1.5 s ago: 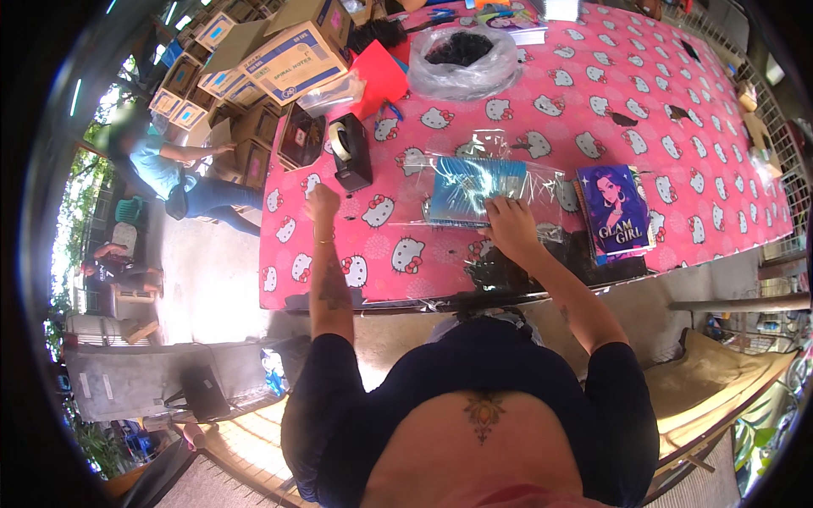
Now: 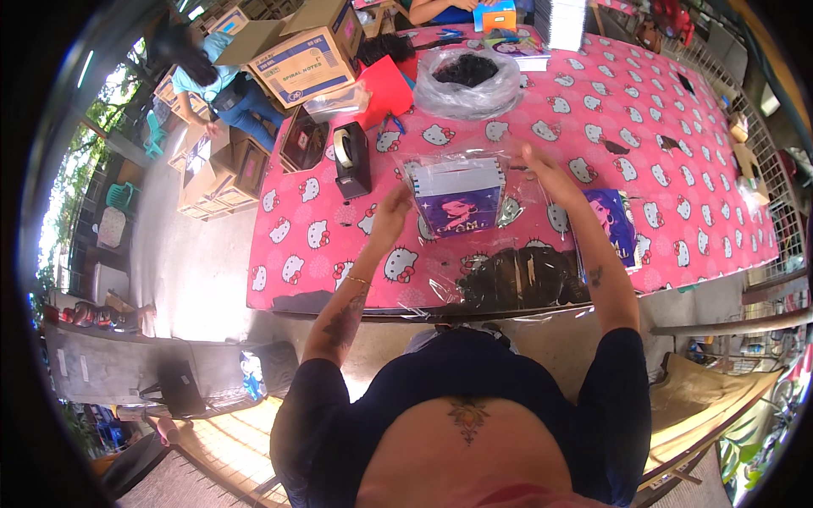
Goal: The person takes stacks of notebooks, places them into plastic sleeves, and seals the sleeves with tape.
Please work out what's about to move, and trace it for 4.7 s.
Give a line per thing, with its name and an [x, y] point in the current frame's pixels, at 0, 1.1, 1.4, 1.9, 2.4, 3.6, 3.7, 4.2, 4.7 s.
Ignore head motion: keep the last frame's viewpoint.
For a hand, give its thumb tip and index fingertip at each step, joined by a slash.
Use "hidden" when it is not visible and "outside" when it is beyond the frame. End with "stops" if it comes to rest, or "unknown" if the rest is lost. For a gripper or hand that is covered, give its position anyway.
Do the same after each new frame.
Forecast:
left hand: [399, 192]/[400, 177] [401, 156]/[408, 140] [408, 152]/[412, 144] [432, 156]/[435, 148] [470, 167]/[466, 130] [441, 198]/[441, 164] [440, 203]/[442, 174] [445, 176]/[438, 145] [374, 158]/[365, 154]
right hand: [521, 151]/[508, 146] [407, 186]/[407, 148] [461, 199]/[454, 172] [479, 217]/[462, 185] [470, 207]/[456, 182] [472, 184]/[463, 162] [472, 191]/[467, 177] [471, 177]/[467, 157] [469, 166]/[467, 158]

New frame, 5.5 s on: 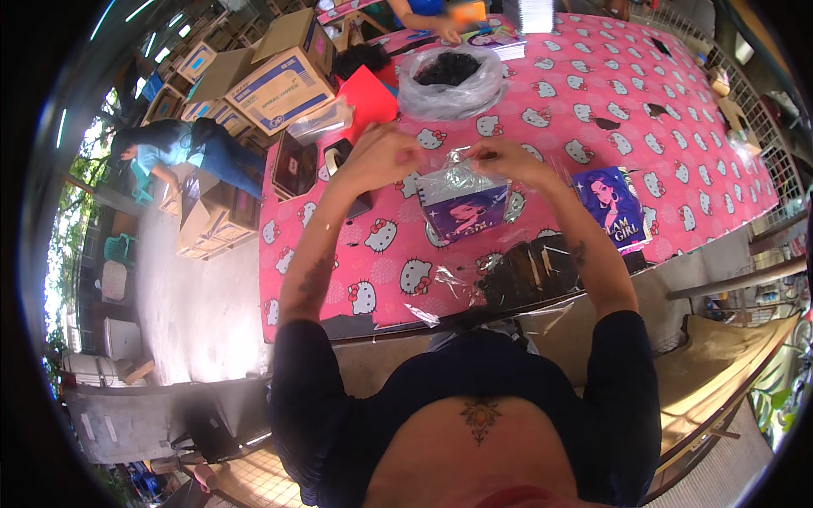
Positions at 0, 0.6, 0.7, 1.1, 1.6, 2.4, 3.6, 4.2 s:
stack of Glam Girl spiral notebooks: [464, 207] [470, 204] [468, 209] [484, 174] [482, 217] [458, 241] [464, 226] [471, 221]
clear plastic sleeve: [460, 188] [470, 185] [470, 197] [480, 176] [487, 196] [453, 224] [459, 207] [470, 204]
left hand: [416, 162]/[409, 157] [467, 176]/[460, 144] [471, 198]/[461, 154] [470, 208]/[435, 169] [440, 194]/[423, 165] [352, 185]/[348, 187] [416, 194]/[433, 176] [441, 185]/[450, 181]
right hand: [473, 166]/[468, 158] [474, 166]/[473, 147] [478, 170]/[480, 143] [492, 216]/[464, 208] [522, 178]/[515, 159] [443, 195]/[435, 163] [477, 224]/[469, 208] [497, 238]/[496, 200]

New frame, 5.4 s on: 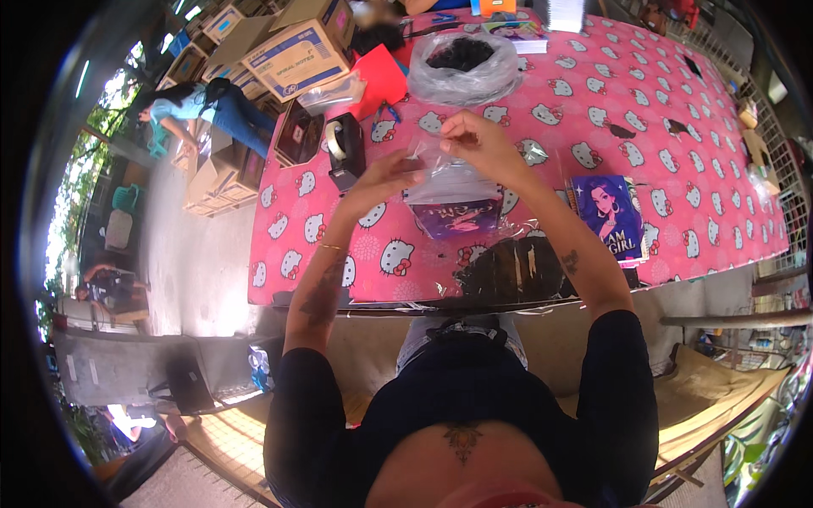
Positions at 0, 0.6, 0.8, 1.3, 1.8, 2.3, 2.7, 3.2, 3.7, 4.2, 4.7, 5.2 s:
clear plastic sleeve: [452, 185] [454, 181] [453, 181] [443, 182] [427, 185] [432, 183] [448, 181] [451, 181] [462, 191] [463, 190] [453, 178] [453, 190]
left hand: [417, 173]/[418, 147] [405, 146]/[432, 122] [408, 136]/[438, 116] [347, 161]/[344, 162] [339, 174]/[336, 176] [409, 155]/[420, 142] [415, 159]/[425, 149] [382, 160]/[398, 148] [438, 183]/[467, 173] [444, 199]/[462, 180] [422, 154]/[427, 139] [441, 202]/[446, 179]
right hand: [441, 150]/[443, 126] [487, 181]/[484, 169] [478, 184]/[472, 172] [422, 192]/[434, 156] [414, 185]/[421, 157] [417, 183]/[427, 146] [473, 225]/[470, 185] [468, 226]/[457, 194] [471, 227]/[456, 196] [477, 225]/[470, 180] [452, 153]/[452, 141] [483, 213]/[468, 171]

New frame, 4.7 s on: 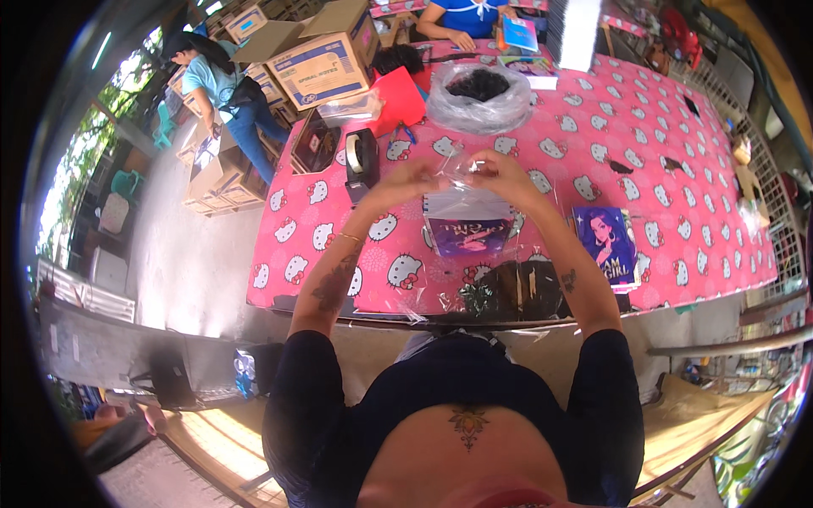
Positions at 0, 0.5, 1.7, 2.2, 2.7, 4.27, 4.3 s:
stack of Glam Girl spiral notebooks: [467, 224] [471, 226] [465, 224] [465, 224] [462, 226] [299, 235] [299, 235]
clear plastic sleeve: [465, 201] [467, 211] [465, 207] [465, 211] [464, 213] [299, 235] [299, 235]
left hand: [440, 176]/[445, 163] [455, 222]/[461, 200] [352, 181]/[349, 182] [338, 195]/[336, 194] [467, 198]/[469, 203] [576, 257]/[568, 245] [570, 255]/[565, 239]
right hand: [467, 177]/[467, 167] [492, 234]/[482, 195] [482, 196]/[482, 179] [484, 199]/[486, 181] [479, 199]/[482, 178] [620, 265]/[619, 261] [627, 271]/[624, 264]

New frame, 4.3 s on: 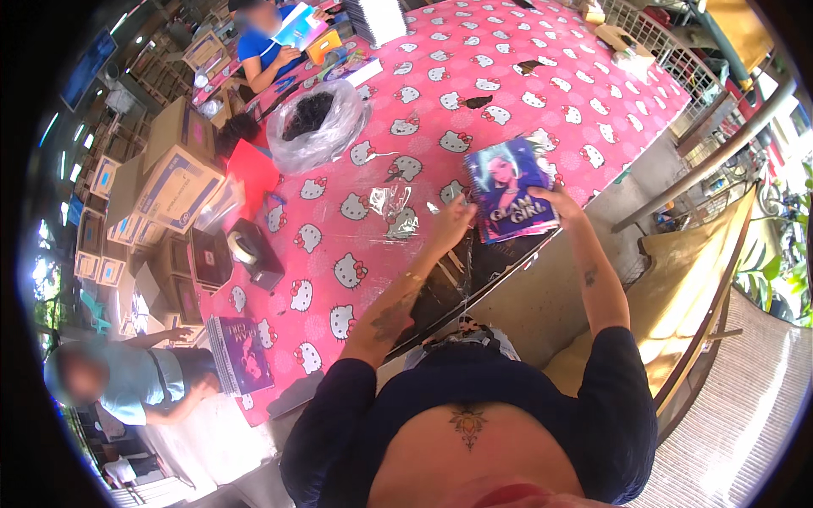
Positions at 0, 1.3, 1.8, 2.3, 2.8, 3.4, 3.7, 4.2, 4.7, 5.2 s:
stack of Glam Girl spiral notebooks: [512, 188] [392, 243] [386, 245] [399, 238] [400, 245] [367, 225] stops
clear plastic sleeve: [409, 226] [409, 226] [409, 226] [409, 226] [409, 226] [386, 246] [378, 252] [379, 249] [377, 247] [374, 227]
left hand: [471, 212]/[459, 200] [395, 268]/[368, 241] [389, 270]/[364, 239] [403, 257]/[377, 209] [400, 258]/[374, 222] [347, 229]/[349, 237] [347, 227]/[342, 247] [329, 250]/[336, 257] [344, 312]/[336, 298] [314, 271]/[316, 276]
right hand: [532, 192]/[528, 185] [411, 250]/[415, 193] [407, 256]/[406, 208] [409, 253]/[409, 212] [399, 327]/[383, 302] [400, 342]/[386, 318] [399, 336]/[388, 317] [408, 207]/[407, 209] [454, 251]/[442, 237] [443, 193]/[443, 181]

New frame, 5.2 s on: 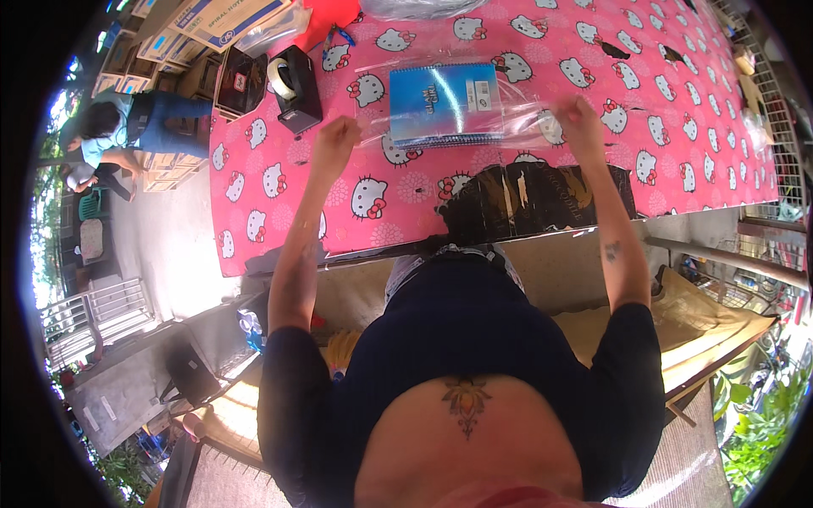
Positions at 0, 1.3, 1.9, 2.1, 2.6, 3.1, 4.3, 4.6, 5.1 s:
stack of Glam Girl spiral notebooks: [445, 104] [445, 104] [445, 104] [445, 104] [445, 104] [445, 104] [447, 102] [430, 101] [411, 110]
clear plastic sleeve: [455, 110] [453, 103] [437, 106] [439, 104] [445, 108] [441, 108] [436, 108] [425, 88] [407, 93]
left hand: [362, 128]/[362, 135] [440, 96]/[443, 87] [448, 121]/[448, 102] [455, 124]/[448, 98] [285, 112]/[285, 112] [296, 128]/[294, 131] [460, 143]/[462, 129] [372, 112]/[374, 95] [291, 105]/[293, 105]
right hand: [550, 118]/[556, 106] [422, 155]/[423, 121] [449, 136]/[455, 93] [462, 143]/[455, 103] [463, 146]/[460, 109] [463, 148]/[460, 112] [459, 53]/[467, 58] [490, 25]/[478, 45] [379, 104]/[372, 63]

